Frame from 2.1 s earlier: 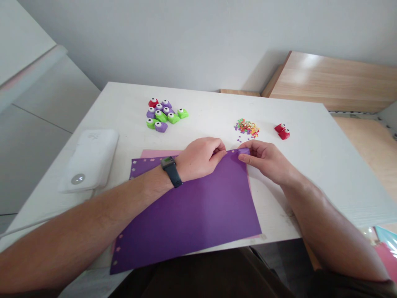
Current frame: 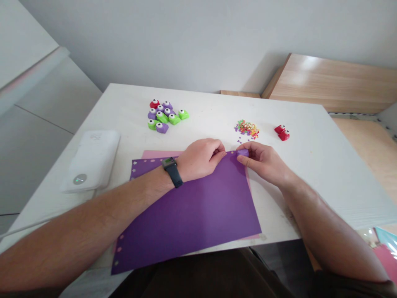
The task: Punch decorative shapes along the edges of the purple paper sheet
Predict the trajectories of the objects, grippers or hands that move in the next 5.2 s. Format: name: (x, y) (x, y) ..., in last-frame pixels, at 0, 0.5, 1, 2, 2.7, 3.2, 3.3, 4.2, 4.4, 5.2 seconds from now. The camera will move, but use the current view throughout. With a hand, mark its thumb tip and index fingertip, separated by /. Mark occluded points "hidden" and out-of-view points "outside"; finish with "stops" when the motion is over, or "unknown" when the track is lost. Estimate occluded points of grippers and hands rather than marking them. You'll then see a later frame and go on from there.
right hand: (238, 157)/(236, 153) (238, 158)/(236, 153) (238, 159)/(236, 152) (240, 162)/(235, 152) (241, 163)/(233, 153) (241, 164)/(232, 153) (241, 164)/(232, 153) (240, 166)/(232, 153) (240, 164)/(235, 155) (241, 154)/(237, 148)

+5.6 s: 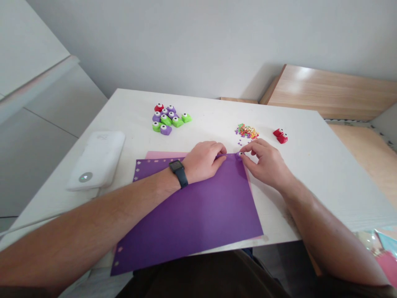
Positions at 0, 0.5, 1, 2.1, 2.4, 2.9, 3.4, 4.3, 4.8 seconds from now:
purple craft punch: (239, 156) (239, 157) (239, 157) (239, 156) (239, 156) (238, 156) (243, 156) (257, 144) (259, 142)
right hand: (244, 156)/(241, 153) (243, 156)/(242, 154) (243, 157)/(244, 154) (245, 157)/(245, 155) (244, 157)/(244, 155) (244, 155)/(244, 154) (246, 157)/(244, 152) (258, 140)/(259, 141) (261, 135)/(261, 140)

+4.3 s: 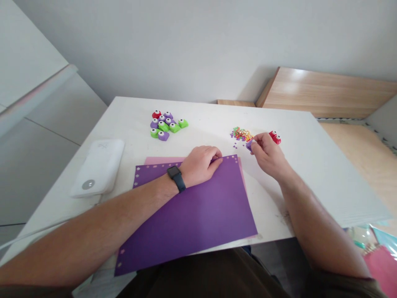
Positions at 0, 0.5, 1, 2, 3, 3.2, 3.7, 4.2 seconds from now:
purple paper sheet: (188, 209) (189, 208) (189, 208) (188, 209) (190, 208) (190, 206) (185, 212) (181, 218)
purple craft punch: (251, 147) (252, 145) (245, 149) (247, 145) (245, 146) (247, 145) (261, 143) (266, 143)
left hand: (221, 160)/(220, 161) (221, 155)/(218, 160) (219, 154)/(217, 161) (222, 156)/(219, 161) (222, 154)/(219, 158) (222, 152)/(218, 156) (210, 160)/(215, 155) (203, 163)/(208, 156)
right hand: (252, 143)/(253, 144) (254, 139)/(254, 143) (247, 144)/(248, 147) (244, 146)/(245, 141) (246, 144)/(244, 142) (247, 145)/(245, 141) (254, 142)/(255, 140) (268, 138)/(268, 140)

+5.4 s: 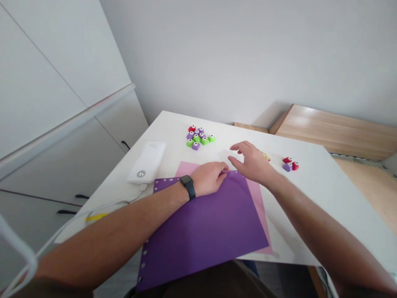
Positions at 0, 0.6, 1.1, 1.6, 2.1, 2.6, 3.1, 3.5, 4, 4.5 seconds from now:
green craft punch: (204, 141) (204, 141) (205, 141) (238, 150) (252, 173) (253, 174) (253, 174) stops
right hand: (230, 158)/(230, 151) (208, 144)/(207, 134) (204, 143)/(206, 140) (237, 151)/(241, 148) (250, 178)/(250, 170) (250, 181)/(250, 171) (250, 179)/(249, 173) (251, 178)/(248, 173) (252, 178)/(247, 173) (250, 183)/(248, 173)

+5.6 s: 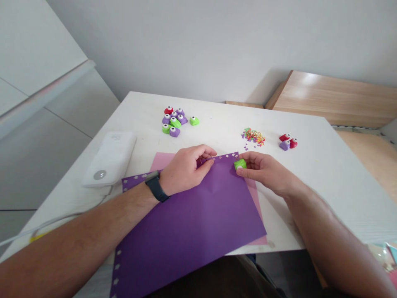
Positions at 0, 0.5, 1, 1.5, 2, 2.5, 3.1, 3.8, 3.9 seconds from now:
green craft punch: (240, 166) (241, 165) (240, 165) (240, 165) (240, 164) (239, 164) (239, 163) (245, 155) (246, 153)
right hand: (238, 171)/(236, 164) (238, 170)/(237, 166) (236, 171)/(236, 166) (235, 170)/(236, 166) (234, 169)/(236, 165) (233, 169)/(235, 164) (235, 167)/(235, 162) (244, 156)/(241, 154) (246, 154)/(243, 153)

